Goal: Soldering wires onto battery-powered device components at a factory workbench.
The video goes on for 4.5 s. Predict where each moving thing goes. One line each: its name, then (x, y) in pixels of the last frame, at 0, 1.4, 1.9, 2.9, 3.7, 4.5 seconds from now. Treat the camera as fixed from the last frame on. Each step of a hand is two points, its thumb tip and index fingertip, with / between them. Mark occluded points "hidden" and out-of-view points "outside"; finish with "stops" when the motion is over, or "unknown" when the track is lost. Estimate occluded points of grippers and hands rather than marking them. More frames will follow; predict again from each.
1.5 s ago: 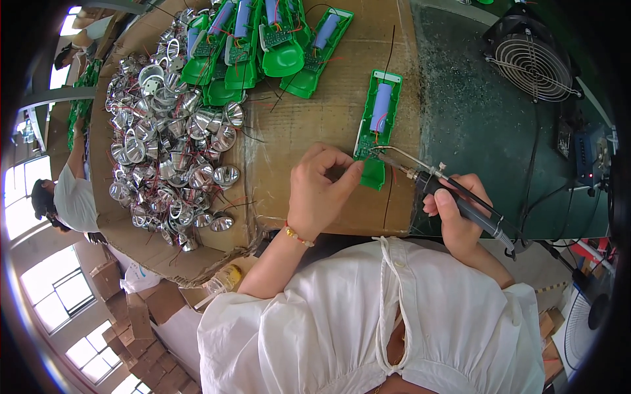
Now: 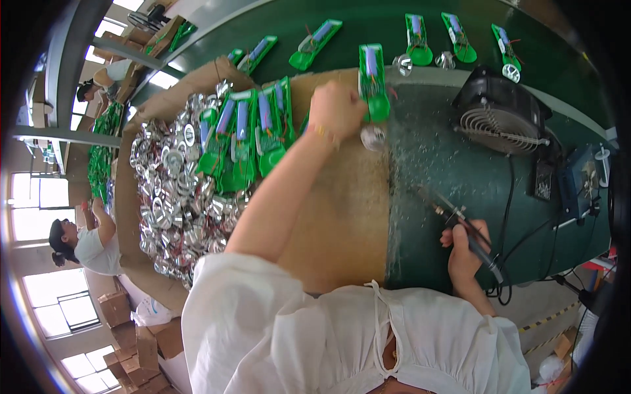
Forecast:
soldering iron: (463, 231) (458, 231) (421, 263) (405, 247) (403, 250) (415, 256)
green housing with battery: (373, 81) (390, 31) stops
green housing with battery: (315, 44) (315, 44) (315, 44) (352, 195) (350, 198) (348, 199)
silver reflector with wires: (373, 137) (353, 66) stops
left hand: (357, 105)/(355, 107) (246, 214)/(245, 207) (319, 232)/(314, 227) (334, 222)/(321, 212) (334, 222)/(319, 212) (332, 223)/(322, 218)
right hand: (457, 225)/(461, 222) (455, 227)/(455, 222) (410, 258)/(416, 249) (391, 240)/(396, 238) (389, 244)/(395, 239) (404, 247)/(408, 241)

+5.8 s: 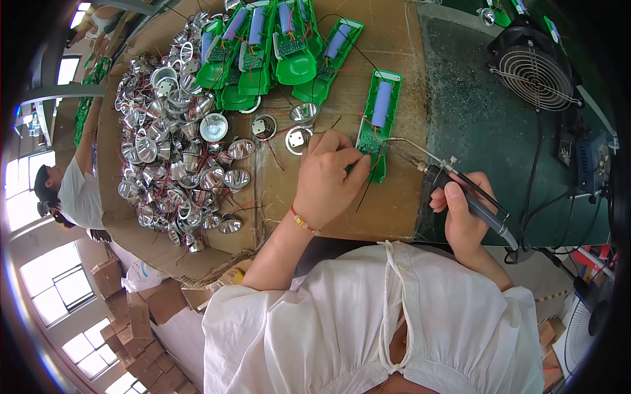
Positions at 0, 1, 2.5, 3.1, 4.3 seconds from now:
soldering iron: (458, 193) (486, 176) (496, 185) (466, 190) (470, 179)
green housing with battery: (378, 126) outside outside stops
green housing with battery: (328, 62) (328, 62) (328, 62) (385, 107) (382, 109)
silver reflector with wires: hidden (374, 13) (404, 9) stops
left hand: (364, 160)/(360, 161) outside (317, 142)/(316, 133) (358, 132)/(355, 132) (354, 127)/(349, 127)
right hand: (451, 180)/(452, 176) (478, 165)/(480, 168) (495, 169)/(493, 165) (451, 176)/(454, 171) (457, 162)/(456, 158)

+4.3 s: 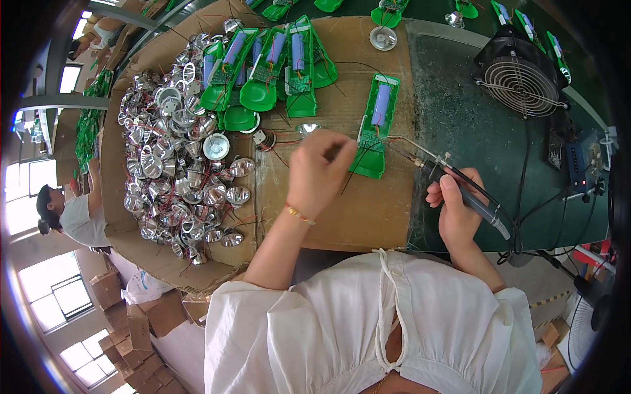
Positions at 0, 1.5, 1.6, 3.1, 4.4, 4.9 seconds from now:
soldering iron: (459, 190) (468, 197) (467, 197) (465, 189) (484, 188) (492, 178)
green housing with battery: (376, 126) (376, 126) (376, 126) (382, 125) (423, 5) (423, 5)
green housing with battery: (330, 4) (330, 4) (330, 4) hidden outside (389, 132)
silver reflector with wires: hidden (344, 181) (343, 176) hidden (390, 13) (390, 13)
left hand: (350, 144)/(346, 144) (344, 152)/(340, 149) (345, 150)/(340, 148) (371, 151)/(363, 150) outside (394, 139)/(374, 95)
right hand: (447, 175)/(446, 171) (455, 184)/(456, 179) (453, 184)/(455, 179) (454, 179)/(458, 174) (471, 180)/(476, 178) (486, 164)/(484, 163)

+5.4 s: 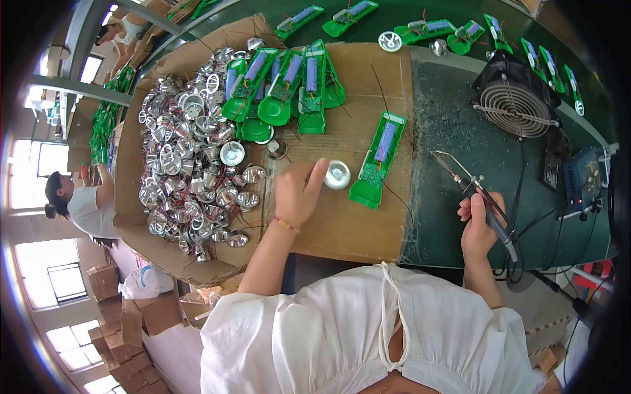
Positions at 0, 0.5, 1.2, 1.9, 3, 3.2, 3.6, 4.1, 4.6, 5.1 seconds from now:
soldering iron: (481, 205) (477, 215) (446, 228) (444, 226) (442, 219) (441, 219) (449, 219) (471, 207) stops
green housing with battery: (378, 160) (378, 160) (378, 160) (384, 161) (384, 160) (384, 161) (383, 161) (383, 160) (423, 8) (432, 17)
green housing with battery: (350, 18) (350, 18) (350, 18) (350, 18) (350, 18) (350, 18) (350, 18) (350, 18) (350, 18) (383, 23)
silver reflector with wires: (336, 175) (336, 175) hidden hidden hidden hidden hidden (347, 220) (404, 33) (408, 28)
left hand: (327, 162)/(313, 170) (319, 174)/(306, 187) (357, 192)/(354, 197) (366, 186)/(360, 189) (365, 181)/(360, 185) (366, 181)/(360, 186) (365, 181)/(359, 187) (357, 185)/(351, 187) (404, 18)/(401, 20) (379, 19)/(363, 9)
right hand: (477, 193)/(476, 191) (474, 201)/(473, 199) (434, 222)/(440, 217) (430, 218)/(437, 213) (429, 209)/(433, 205) (426, 207)/(430, 205) (439, 209)/(444, 204) (466, 198)/(468, 195) (458, 195)/(462, 194) (456, 195)/(462, 193)

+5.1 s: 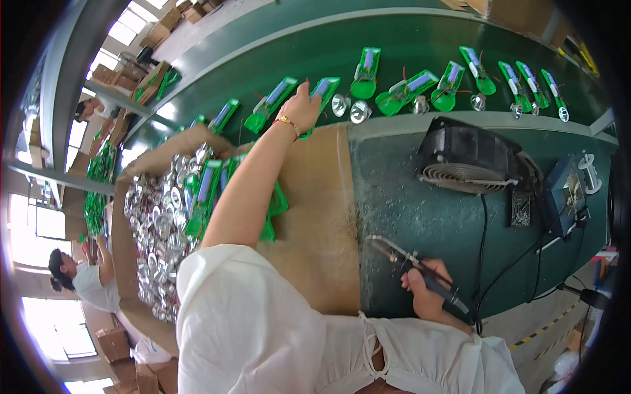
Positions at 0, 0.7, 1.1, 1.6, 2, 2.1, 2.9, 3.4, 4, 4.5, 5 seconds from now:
soldering iron: (426, 276) (435, 271) (398, 308) (382, 305) (380, 304) (380, 306) (379, 305) (383, 304) (382, 296) (388, 297) (385, 304)
green housing with battery: (317, 104) (325, 253) stops
left hand: (317, 94)/(303, 83) (255, 268)/(256, 263) (303, 286)/(302, 284) (310, 276)/(309, 278) stops
right hand: (411, 269)/(417, 266) (428, 263)/(428, 259) (388, 304)/(393, 297) (368, 302)/(375, 295) (366, 304)/(373, 297) (366, 304)/(374, 296) (365, 301)/(374, 295) (370, 300)/(377, 292) (369, 289)/(375, 284) (373, 290)/(379, 286) (371, 297)/(377, 292)

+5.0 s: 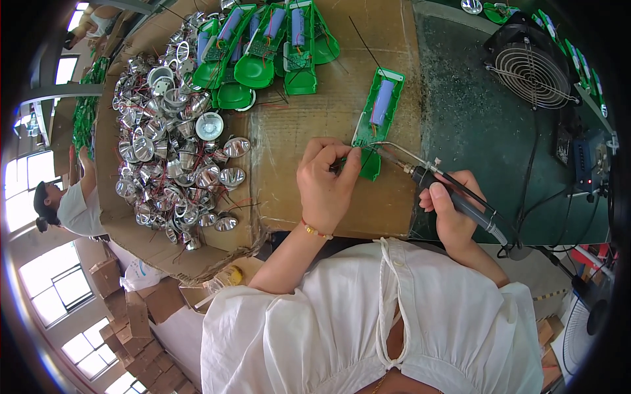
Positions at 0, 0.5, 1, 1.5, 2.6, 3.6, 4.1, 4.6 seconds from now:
soldering iron: (449, 194) (449, 193) (449, 193) (455, 195) (467, 189) (489, 182) (478, 184) (485, 180)
green housing with battery: (377, 123) (379, 120) (380, 119) (381, 119) (382, 118) (414, 63) outside outside
green housing with battery: outside outside outside outside outside outside outside (363, 29)
left hand: (355, 150)/(350, 151) (359, 147)/(350, 150) (362, 145)/(353, 149) (362, 144)/(354, 149) (360, 144)/(353, 149) (386, 89)/(379, 96) outside outside
right hand: (434, 182)/(438, 178) (434, 182)/(439, 176) (437, 181)/(442, 175) (440, 183)/(446, 177) (456, 178)/(458, 172) (480, 170)/(481, 168) (463, 171)/(468, 169) (466, 163)/(469, 162)

